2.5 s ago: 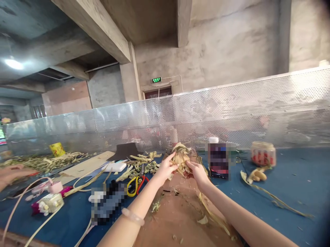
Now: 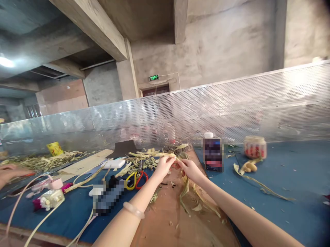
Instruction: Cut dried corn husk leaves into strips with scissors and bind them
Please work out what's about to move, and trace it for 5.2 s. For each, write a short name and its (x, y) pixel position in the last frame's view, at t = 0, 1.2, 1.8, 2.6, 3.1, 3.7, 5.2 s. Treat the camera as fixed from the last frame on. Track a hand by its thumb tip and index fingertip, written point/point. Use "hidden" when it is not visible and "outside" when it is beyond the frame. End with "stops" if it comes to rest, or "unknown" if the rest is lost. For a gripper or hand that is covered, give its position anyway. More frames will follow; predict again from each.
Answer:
yellow and red handled scissors: (137, 178) (137, 178) (137, 178) (137, 178) (145, 170) (153, 163) (196, 166)
long dried corn husk leaf: (168, 156) (174, 152) (182, 147) (163, 151) (130, 139) (124, 141) (166, 162)
left hand: (176, 158)/(177, 160) (176, 160)/(175, 167) (180, 158)/(179, 166) (166, 150)/(166, 157) (136, 140)/(138, 147) (133, 141)/(135, 141) (180, 159)/(179, 161)
right hand: (178, 161)/(177, 168) (174, 167)/(177, 172) (177, 161)/(177, 167) (176, 162)/(178, 168) unknown

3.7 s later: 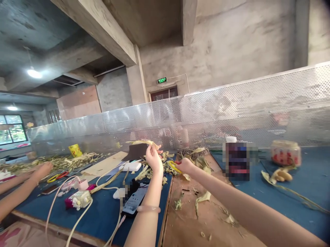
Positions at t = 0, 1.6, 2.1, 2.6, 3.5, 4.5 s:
yellow and red handled scissors: (174, 166) (225, 172) (218, 183) stops
long dried corn husk leaf: (146, 143) (190, 166) (183, 166) (186, 172) (183, 169) (183, 170)
left hand: (155, 144)/(155, 144) (205, 163)/(204, 165) (192, 152)/(190, 159) (197, 155)/(194, 161) stops
right hand: (173, 161)/(173, 159) (214, 166)/(218, 169) (207, 177)/(211, 183) (208, 178)/(210, 185) (207, 179)/(211, 188) (207, 178)/(213, 191)

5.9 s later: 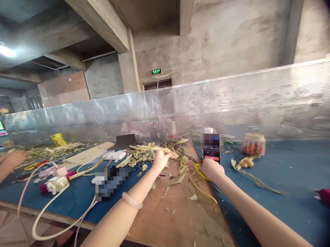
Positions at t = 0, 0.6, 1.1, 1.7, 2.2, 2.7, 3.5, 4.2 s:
yellow and red handled scissors: (197, 165) (191, 161) (192, 163) (188, 167) stops
long dried corn husk leaf: (164, 151) (164, 147) (166, 149) (166, 151) (169, 148) stops
left hand: (176, 153)/(173, 157) (169, 145)/(171, 147) (169, 145)/(171, 145) (171, 146)/(168, 140) (167, 143)/(167, 140) stops
right hand: (198, 167)/(203, 168) (188, 159)/(192, 162) (186, 160)/(189, 165) (179, 164)/(184, 168) (178, 164)/(181, 168) (180, 165)/(182, 169) stops

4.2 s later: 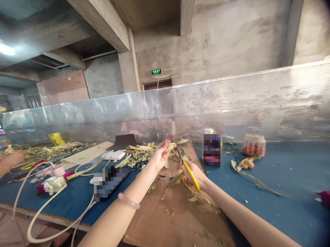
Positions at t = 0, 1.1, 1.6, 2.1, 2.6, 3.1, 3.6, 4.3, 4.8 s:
left hand: (167, 144)/(166, 141) (167, 144)/(165, 141) (168, 145)/(166, 141) (168, 145)/(167, 141) (169, 144)/(168, 142) (172, 147)/(172, 146) stops

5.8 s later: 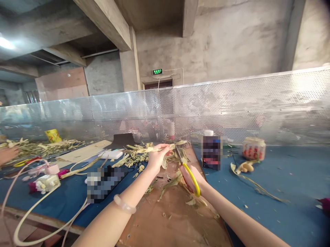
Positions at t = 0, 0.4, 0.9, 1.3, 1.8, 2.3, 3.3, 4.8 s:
yellow and red handled scissors: (187, 169) (187, 168) (186, 169) (186, 169) (187, 170) (187, 170) hidden (198, 173)
left hand: (172, 147)/(171, 146) (169, 146)/(168, 145) (169, 145)/(168, 144) (170, 146)/(169, 146) (170, 146)/(169, 146) (171, 147)/(170, 147) (172, 148)/(171, 148) (179, 155)/(176, 154)

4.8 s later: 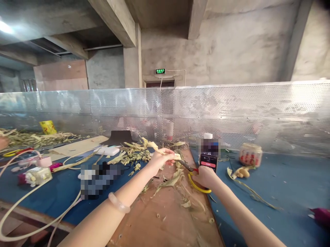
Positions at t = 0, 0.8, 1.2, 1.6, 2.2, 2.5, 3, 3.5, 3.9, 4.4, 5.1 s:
long dried corn husk leaf: (166, 153) (165, 150) (170, 151) (177, 157) (182, 157) (182, 160) (179, 162) (183, 162) (186, 162) (181, 171) (176, 156)
left hand: (177, 155)/(174, 154) (174, 154)/(174, 155) (175, 156)/(175, 154) (180, 165)/(181, 162) (178, 161)/(178, 168) (178, 162)/(181, 160) (171, 160)/(173, 161) (177, 163)/(181, 164) (185, 166)/(181, 169) (191, 171)/(188, 172) (177, 158)/(179, 146)
right hand: (195, 174)/(197, 176) (183, 165)/(183, 170) (181, 166)/(181, 164) (191, 157)/(194, 145) (194, 156)/(191, 153) (194, 158)/(190, 158) (188, 163)/(185, 164) (195, 157)/(190, 157) (197, 155)/(193, 152) (196, 158)/(193, 155) (193, 169)/(199, 167)

